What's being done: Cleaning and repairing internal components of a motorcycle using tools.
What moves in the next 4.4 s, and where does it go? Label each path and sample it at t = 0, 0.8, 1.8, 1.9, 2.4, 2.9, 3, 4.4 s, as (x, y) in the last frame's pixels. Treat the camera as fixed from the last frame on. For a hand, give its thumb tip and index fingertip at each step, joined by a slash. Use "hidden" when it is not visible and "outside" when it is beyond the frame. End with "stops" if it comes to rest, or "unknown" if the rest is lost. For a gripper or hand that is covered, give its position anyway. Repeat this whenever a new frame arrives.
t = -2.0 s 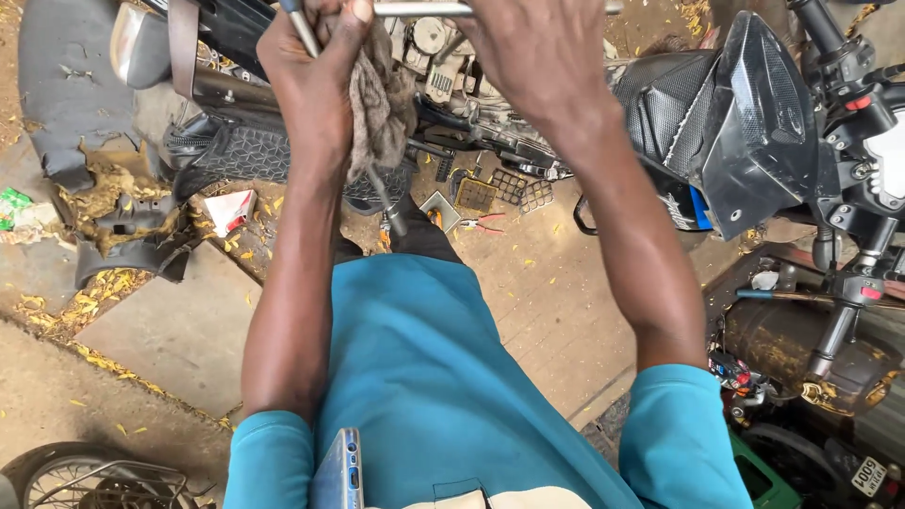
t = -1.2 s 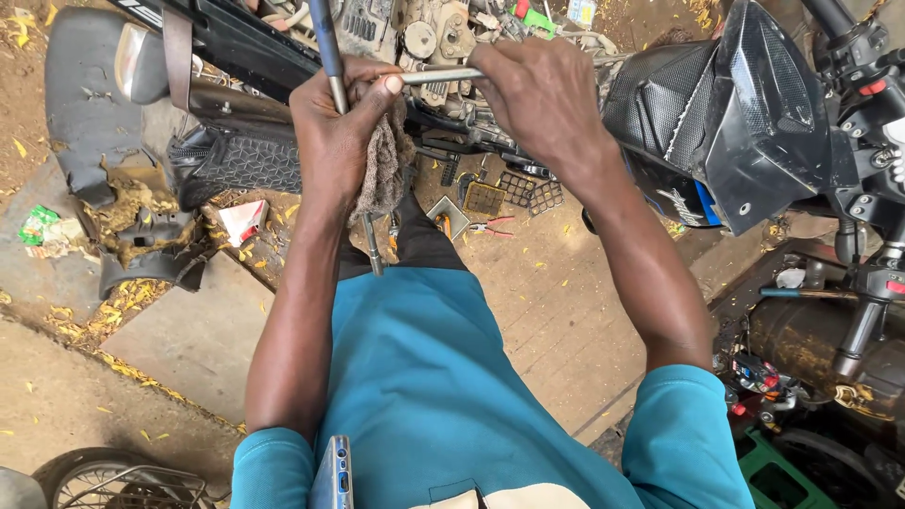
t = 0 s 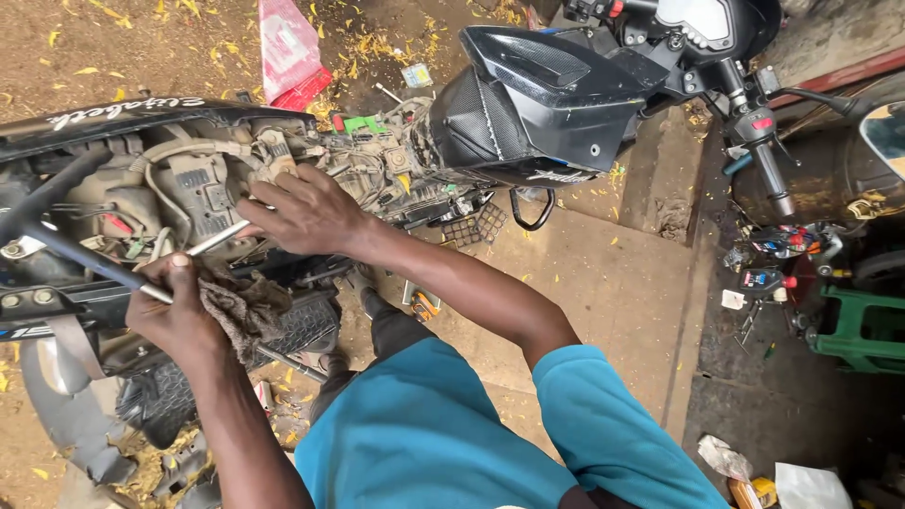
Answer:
blue-handled T socket wrench: (153, 291) (127, 260) (2, 338) (48, 327) (138, 329) (185, 346) (188, 341) (176, 309)
silver T socket wrench: (246, 222) (236, 220) (449, 184) (454, 192) (409, 193) (330, 200) (319, 198) (247, 256)
dirty grey-brown rag: (243, 308) (218, 289) (118, 313) (149, 311) (208, 320) (234, 331) (237, 324) (241, 308)
left hand: (181, 255)/(185, 261) (151, 226)/(155, 228) outside/(45, 295) (34, 303)/(88, 285) (133, 305)/(169, 297) (175, 321)/(199, 314) (178, 317)/(202, 311) (179, 270)/(201, 289)
right hand: (241, 234)/(247, 202) (224, 230)/(238, 203) (538, 189)/(519, 197) (535, 197)/(516, 204) (472, 178)/(464, 188) (345, 190)/(352, 190) (336, 192)/(344, 190) (254, 254)/(283, 266)

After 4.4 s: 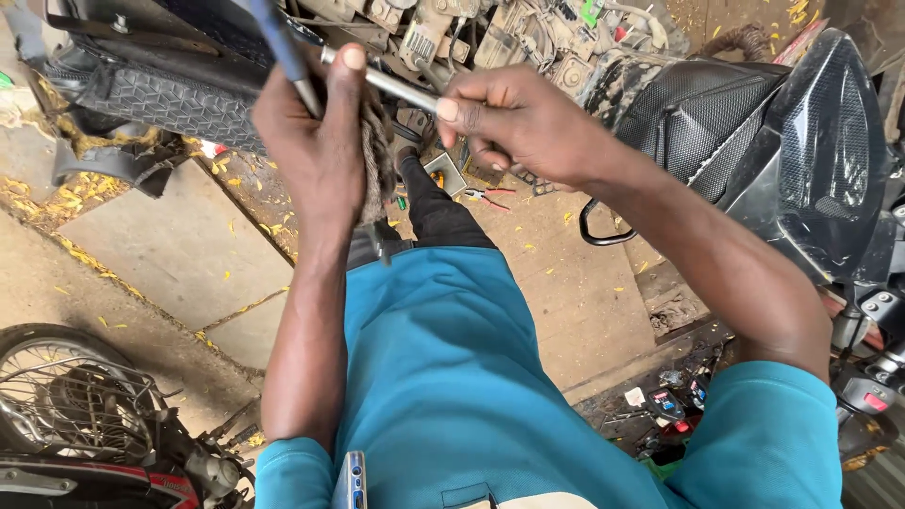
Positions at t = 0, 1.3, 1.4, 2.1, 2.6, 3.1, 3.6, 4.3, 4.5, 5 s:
blue-handled T socket wrench: (307, 96) (246, 62) (208, 67) (109, 88) (104, 74) (133, 60) (210, 41) outside outside outside
silver T socket wrench: (431, 103) (393, 104) (392, 86) hidden hidden hidden outside outside outside outside
dirty grey-brown rag: (376, 156) (358, 150) (338, 146) (243, 115) (232, 101) (259, 102) (320, 96) (354, 25) (350, 28) (375, 51)
left hand: (349, 54)/(347, 90) (257, 40)/(294, 63) (223, 49)/(266, 69) (91, 50)/(165, 67) (82, 30)/(164, 57) (120, 13)/(180, 26) outside/(245, 14) outside outside outside
right hand: (442, 111)/(455, 148) (392, 116)/(400, 97) (403, 96)/(418, 80) unknown

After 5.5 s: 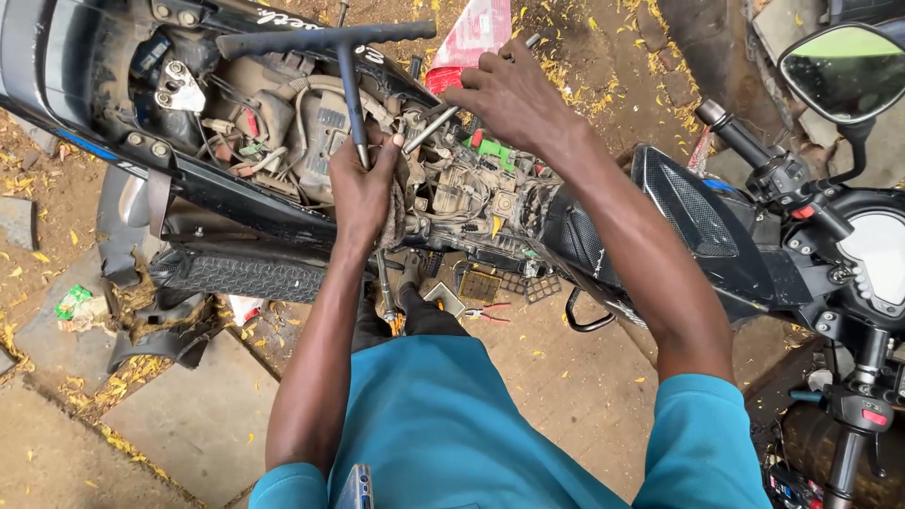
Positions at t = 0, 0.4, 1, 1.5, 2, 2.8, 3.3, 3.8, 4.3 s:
blue-handled T socket wrench: (361, 147) (365, 150) (364, 154) (368, 152) (367, 152) (355, 144) (351, 144) (327, 133) (327, 119)
silver T socket wrench: (452, 110) (454, 112) (446, 108) (444, 105) (442, 104) (428, 106) (425, 106) (420, 123) (427, 129)
dirty grey-brown rag: (396, 198) (398, 202) (398, 203) (402, 201) (401, 199) (398, 194) (403, 196) (400, 179) (394, 179)
left hand: (395, 139)/(392, 143) (399, 143)/(394, 143) (399, 140)/(397, 146) (403, 140)/(398, 158) (401, 138)/(397, 156) (378, 126)/(382, 144) (365, 120)/(376, 141) (329, 109)/(344, 118) (335, 95)/(347, 102)
right hand: (478, 99)/(449, 94) (481, 95)/(450, 97) (477, 90)/(443, 94) (473, 92)/(444, 92) (474, 97)/(446, 94) (421, 113)/(427, 80) (412, 126)/(447, 96) (402, 140)/(447, 116) (406, 143)/(448, 121)

